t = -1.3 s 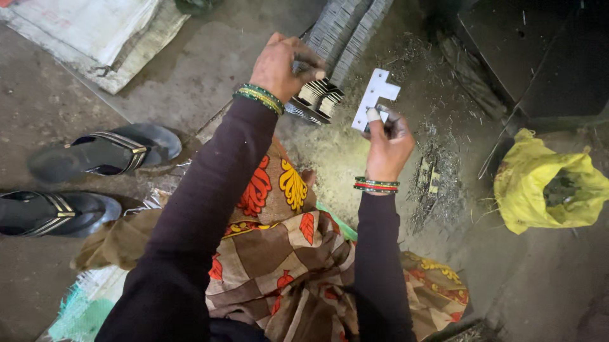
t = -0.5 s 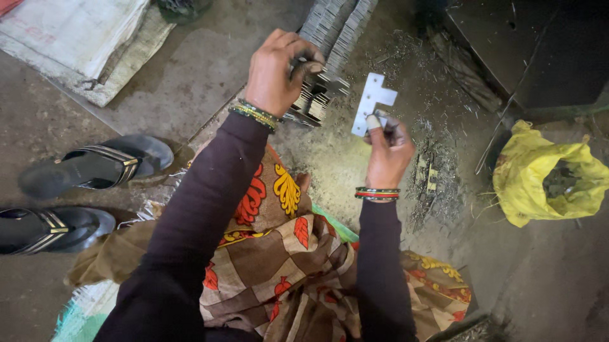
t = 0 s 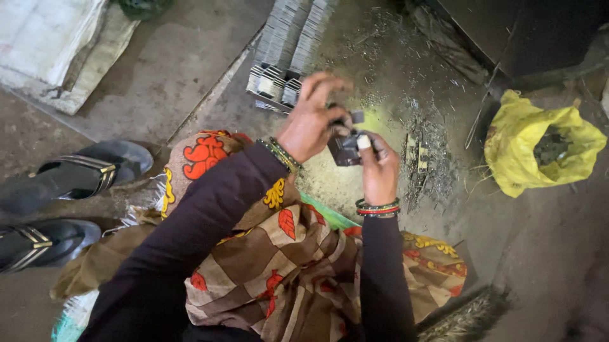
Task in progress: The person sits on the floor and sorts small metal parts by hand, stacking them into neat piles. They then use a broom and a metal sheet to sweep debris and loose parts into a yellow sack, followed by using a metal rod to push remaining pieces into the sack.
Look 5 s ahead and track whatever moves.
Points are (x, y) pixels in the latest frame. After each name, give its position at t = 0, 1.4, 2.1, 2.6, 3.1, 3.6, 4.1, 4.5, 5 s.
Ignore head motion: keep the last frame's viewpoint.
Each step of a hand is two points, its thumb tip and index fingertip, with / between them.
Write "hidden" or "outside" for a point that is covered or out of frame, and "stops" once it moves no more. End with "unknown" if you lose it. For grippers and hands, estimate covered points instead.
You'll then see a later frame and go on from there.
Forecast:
small bunch of notched metal plates: (346, 144) (336, 172) (328, 167) (327, 164) (323, 72) (275, 71) (339, 73) (316, 110) (322, 93)
left hand: (338, 133)/(343, 121) (331, 165)/(335, 149) (292, 115)/(286, 49) (283, 109)/(268, 41) (245, 27)/(258, 49) (242, 24)/(269, 37) (227, 7)/(241, 25) (259, 13)/(268, 17) (265, 15)/(270, 9)
right hand: (361, 141)/(357, 133) (337, 175)/(342, 162) (336, 177)/(339, 163) (332, 172)/(335, 162) (314, 97)/(347, 60) (283, 86)/(298, 46) (333, 87)/(349, 72) (313, 102)/(331, 94) (326, 88)/(344, 83)

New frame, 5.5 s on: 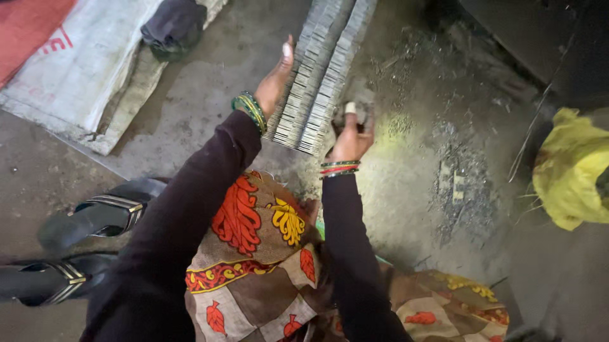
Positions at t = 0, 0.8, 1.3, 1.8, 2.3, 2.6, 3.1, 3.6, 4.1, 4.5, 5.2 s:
small bunch of notched metal plates: (354, 112) (322, 182) hidden hidden hidden hidden hidden hidden hidden hidden hidden
palm-leaf hand broom: hidden outside outside outside outside outside (569, 46) (583, 93) (519, 39) (503, 120) (373, 155)
left hand: (287, 50)/(290, 35) (353, 162)/(357, 147) (353, 162)/(357, 154) (379, 166)/(400, 165) (403, 194)/(417, 193) (401, 193)/(412, 192) (396, 189)/(407, 183) (395, 192)/(403, 188) (398, 183)/(405, 176) (399, 197)/(401, 190) (342, 222)/(337, 210)
right hand: (347, 109)/(363, 97) (320, 190)/(326, 171) (430, 224)/(433, 201) outside outside (585, 244)/outside (575, 96)/(586, 82) outside (526, 112)/(518, 113) (498, 234)/(508, 218) (394, 254)/(404, 234)

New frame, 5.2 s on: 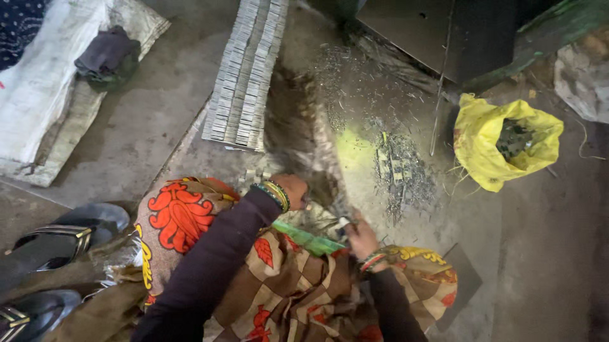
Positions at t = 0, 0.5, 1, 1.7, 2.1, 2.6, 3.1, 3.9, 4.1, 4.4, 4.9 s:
palm-leaf hand broom: (309, 143) (314, 74) (373, 99) (427, 119) (468, 143) (443, 126) (425, 122) (468, 211) (467, 241) (435, 197) (481, 237)
left hand: (296, 205)/(291, 197) (301, 202)/(299, 194) (303, 203)/(296, 199) (304, 206)/(291, 200) (302, 210)/(292, 205) (305, 211)/(297, 204) (306, 216)/(294, 208) (301, 198)/(306, 191) (309, 201)/(315, 193) (388, 207)/(398, 198) (485, 290)/(490, 273)
right hand: (346, 223)/(352, 206) (323, 149)/(329, 137) (383, 187)/(394, 171) (458, 191)/(457, 170) (458, 213)/(463, 199) (466, 206)/(465, 186) (452, 203)/(452, 187) (472, 319)/(478, 301) (436, 318)/(440, 309) (393, 276)/(397, 267) (447, 316)/(460, 313)

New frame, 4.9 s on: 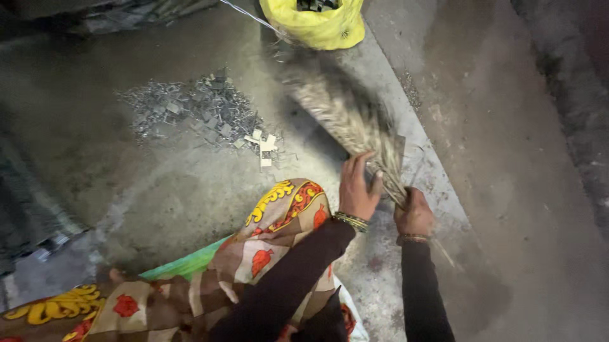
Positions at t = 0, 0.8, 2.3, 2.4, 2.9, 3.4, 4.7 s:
palm-leaf hand broom: (347, 119) (390, 113) (267, 155) (256, 164) (267, 171) (317, 122) (224, 159)
dark rectangular metal sheet: (390, 161) (370, 151) outside outside outside (59, 178) (151, 151)
pile of metal scraps: (205, 114) (205, 114) (205, 114) (205, 114) (205, 114) (205, 114) (141, 152)
left hand: (376, 176)/(369, 156) (371, 172)/(360, 176) outside outside outside/(8, 340) (45, 187)/(22, 194) (150, 166)/(153, 164)
right hand: (399, 202)/(406, 189) (394, 198)/(406, 185) (352, 144)/(339, 128) (349, 148)/(338, 131) (341, 149)/(334, 131) (385, 185)/(392, 166) (303, 188)/(297, 178)

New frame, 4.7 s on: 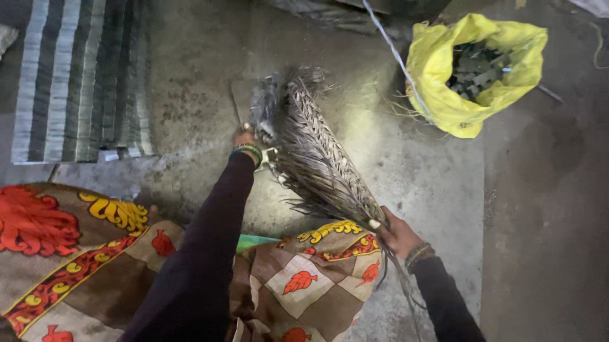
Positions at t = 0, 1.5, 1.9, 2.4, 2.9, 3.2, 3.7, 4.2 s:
palm-leaf hand broom: (324, 157) (413, 201) (419, 216) (423, 192) (316, 198) (349, 126) (365, 85) (389, 130)
dark rectangular metal sheet: (259, 109) (494, 84) (529, 72) (363, 78) (199, 103) (200, 117) (227, 138) (230, 78)
pile of metal scraps: (268, 109) (498, 79) (491, 54) hidden hidden hidden hidden hidden
left hand: (251, 121)/(253, 120) (451, 79)/(450, 81) (473, 87)/(467, 85) (328, 78)/(320, 80) (182, 118)/(179, 115) (180, 129)/(176, 126) (207, 141)/(208, 141) (212, 71)/(203, 75)
right hand: (379, 227)/(376, 214) (404, 275)/(422, 276) (405, 278)/(423, 279) (421, 281)/(435, 270) (421, 231)/(411, 210) (417, 176)/(414, 153) (410, 144)/(405, 125) (414, 208)/(423, 196)

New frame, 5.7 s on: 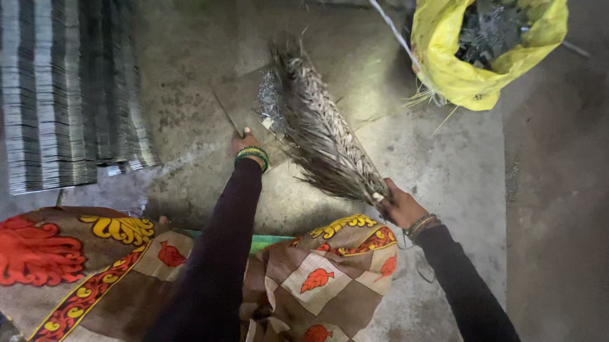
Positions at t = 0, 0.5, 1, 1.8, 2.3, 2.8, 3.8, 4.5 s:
palm-leaf hand broom: (324, 133) (433, 179) (489, 271) (370, 182) (335, 100) (316, 128) (318, 156) (331, 163)
dark rectangular metal sheet: (252, 109) (286, 122) (407, 37) (236, 37) (212, 148) (237, 139) (244, 148) (234, 147)
left hand: (245, 124)/(243, 121) (263, 124)/(260, 134) (380, 23)/(373, 16) (212, 29)/(190, 14) (187, 158)/(180, 152) (223, 155)/(219, 150) (215, 165)/(216, 164) (209, 146)/(205, 141)
right hand: (386, 200)/(386, 182) (441, 281)/(449, 267) (438, 327)/(462, 325) (475, 244)/(459, 225) (407, 163)/(403, 138) (386, 191)/(376, 169) (410, 216)/(399, 193) (418, 230)/(412, 206)

